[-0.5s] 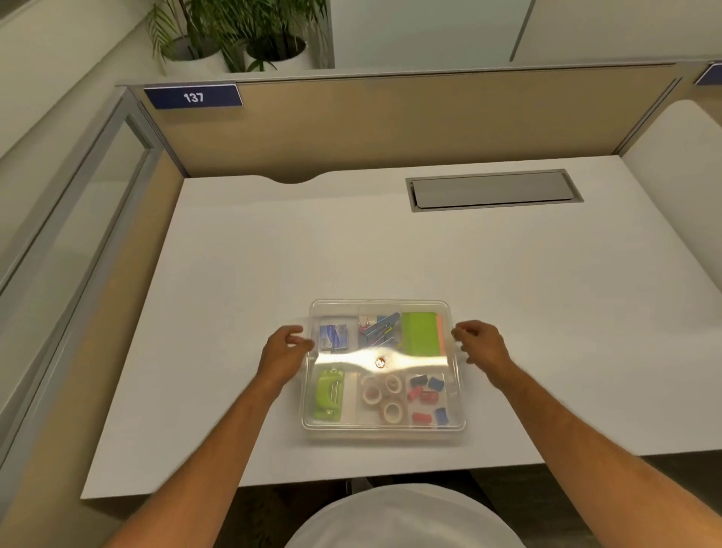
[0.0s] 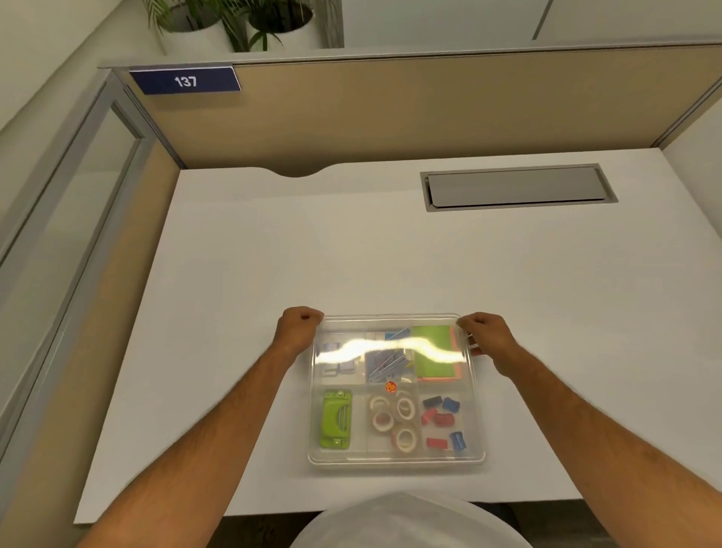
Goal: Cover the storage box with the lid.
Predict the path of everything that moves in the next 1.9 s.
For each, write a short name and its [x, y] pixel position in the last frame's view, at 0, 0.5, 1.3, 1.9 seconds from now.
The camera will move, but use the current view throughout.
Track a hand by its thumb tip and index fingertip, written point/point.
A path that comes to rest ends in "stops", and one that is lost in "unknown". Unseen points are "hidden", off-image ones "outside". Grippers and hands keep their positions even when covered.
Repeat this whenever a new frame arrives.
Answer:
left hand: [318, 318]/[321, 317] [313, 329]/[314, 327] [309, 396]/[311, 381] [316, 454]/[312, 427]
right hand: [462, 325]/[460, 330] [462, 330]/[465, 337] [474, 391]/[473, 394] [478, 448]/[476, 436]

